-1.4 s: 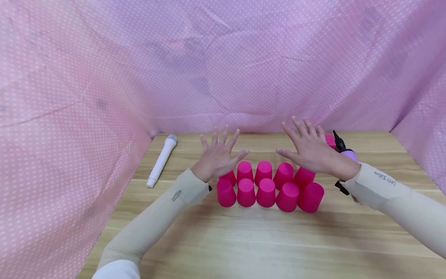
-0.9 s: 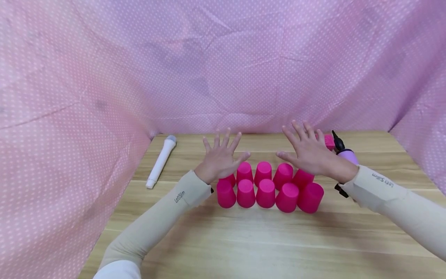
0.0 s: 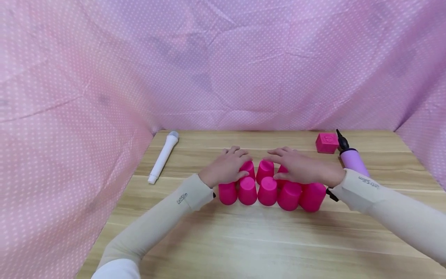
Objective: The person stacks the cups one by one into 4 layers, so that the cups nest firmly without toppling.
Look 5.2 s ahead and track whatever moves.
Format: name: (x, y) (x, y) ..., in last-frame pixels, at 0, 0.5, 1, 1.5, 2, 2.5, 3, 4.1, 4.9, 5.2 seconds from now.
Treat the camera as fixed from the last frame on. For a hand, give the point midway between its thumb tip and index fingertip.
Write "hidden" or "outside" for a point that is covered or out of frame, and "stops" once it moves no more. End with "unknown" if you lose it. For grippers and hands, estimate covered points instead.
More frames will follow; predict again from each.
pink plastic cup: (248, 169) (249, 169) (247, 166) (245, 147) (245, 140) (246, 139) stops
pink plastic cup: (266, 169) (265, 169) (264, 166) (266, 146) (262, 140) stops
left hand: (249, 167) (249, 169) (246, 162) (245, 141) (243, 136) (245, 134) (244, 134) (221, 175) (224, 172) (225, 172)
right hand: (268, 169) (264, 171) (264, 166) (267, 142) (264, 134) (263, 133) (264, 133) (292, 174) stops

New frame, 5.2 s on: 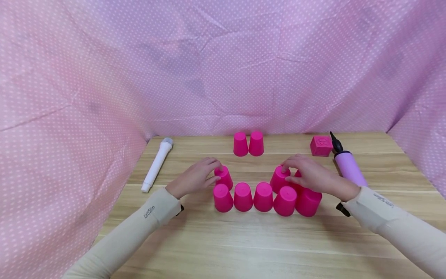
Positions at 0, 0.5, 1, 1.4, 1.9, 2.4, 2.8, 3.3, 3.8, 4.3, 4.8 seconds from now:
pink plastic cup: (224, 176) (223, 163) (224, 147) (228, 144) stops
pink plastic cup: (280, 177) (278, 157) (276, 145) stops
left hand: (219, 178) (219, 160) (222, 141) (224, 139) (225, 139) (221, 139) (220, 149) (217, 178) (218, 191) (218, 194) (218, 196)
right hand: (284, 178) (283, 155) (278, 139) (276, 138) (277, 138) (284, 138) (288, 151) (302, 172) (306, 179) stops

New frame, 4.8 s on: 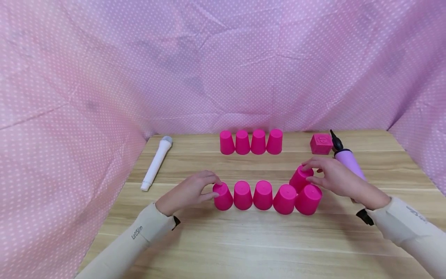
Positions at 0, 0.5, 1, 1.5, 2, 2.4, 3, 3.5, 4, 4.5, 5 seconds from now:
pink plastic cup: (222, 197) (223, 197) (220, 187) (221, 152) (229, 129) (234, 126) stops
pink plastic cup: (301, 177) (301, 178) (299, 174) (288, 150) (275, 128) (270, 124) stops
left hand: (218, 194) (219, 195) (216, 185) (217, 148) (228, 122) (232, 118) (232, 117) (235, 129) (236, 153) (239, 184) (240, 193)
right hand: (305, 178) (306, 178) (303, 171) (292, 146) (276, 122) (269, 116) (269, 117) (277, 123) (279, 147) (270, 184) (265, 195)

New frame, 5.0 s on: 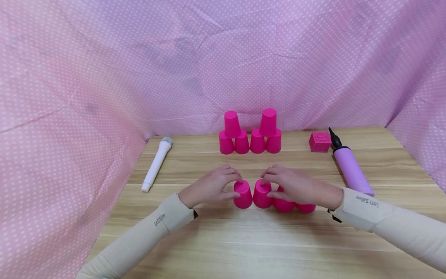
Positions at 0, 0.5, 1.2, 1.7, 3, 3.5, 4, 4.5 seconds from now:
pink plastic cup: (242, 195) (243, 194) (242, 194) (242, 194) (237, 176) (234, 162) (229, 154) (221, 137)
pink plastic cup: (263, 194) (262, 194) (263, 194) (262, 194) (259, 167) (256, 139) (250, 124) (249, 123)
left hand: (240, 192) (240, 192) (240, 193) (240, 193) (233, 173) (228, 159) (224, 151) (215, 133)
right hand: (264, 193) (262, 193) (262, 194) (262, 194) (261, 166) (257, 135) (251, 121) (248, 118)

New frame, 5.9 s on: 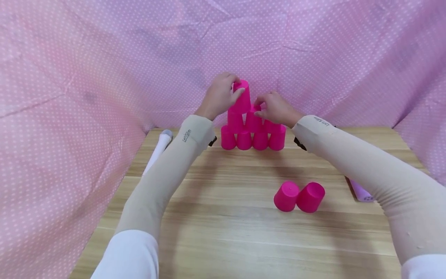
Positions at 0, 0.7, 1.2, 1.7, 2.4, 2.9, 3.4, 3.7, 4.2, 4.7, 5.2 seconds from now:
pink plastic cup: (286, 196) (286, 196) (286, 196) (286, 196) (286, 196) (288, 198) (288, 198) (287, 197) (288, 198) (286, 198) (274, 193)
left hand: (241, 86) (242, 84) (246, 105) (276, 167) (285, 193) (289, 196) (291, 196) (290, 196) (289, 197) (287, 197) (276, 190)
right hand: (254, 111) (258, 111) (273, 132) (301, 170) (316, 199) stops

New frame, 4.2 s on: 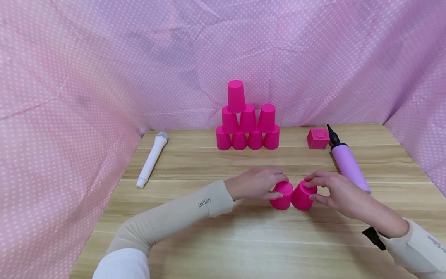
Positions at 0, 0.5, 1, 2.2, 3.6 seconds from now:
pink plastic cup: (282, 195) (280, 196) (269, 191) (240, 156) (223, 99)
pink plastic cup: (304, 195) (302, 196) (301, 197) (285, 175) (268, 93)
left hand: (283, 194) (281, 195) (270, 187) (236, 152) (218, 92)
right hand: (308, 195) (307, 197) (307, 196) (292, 174) (270, 82)

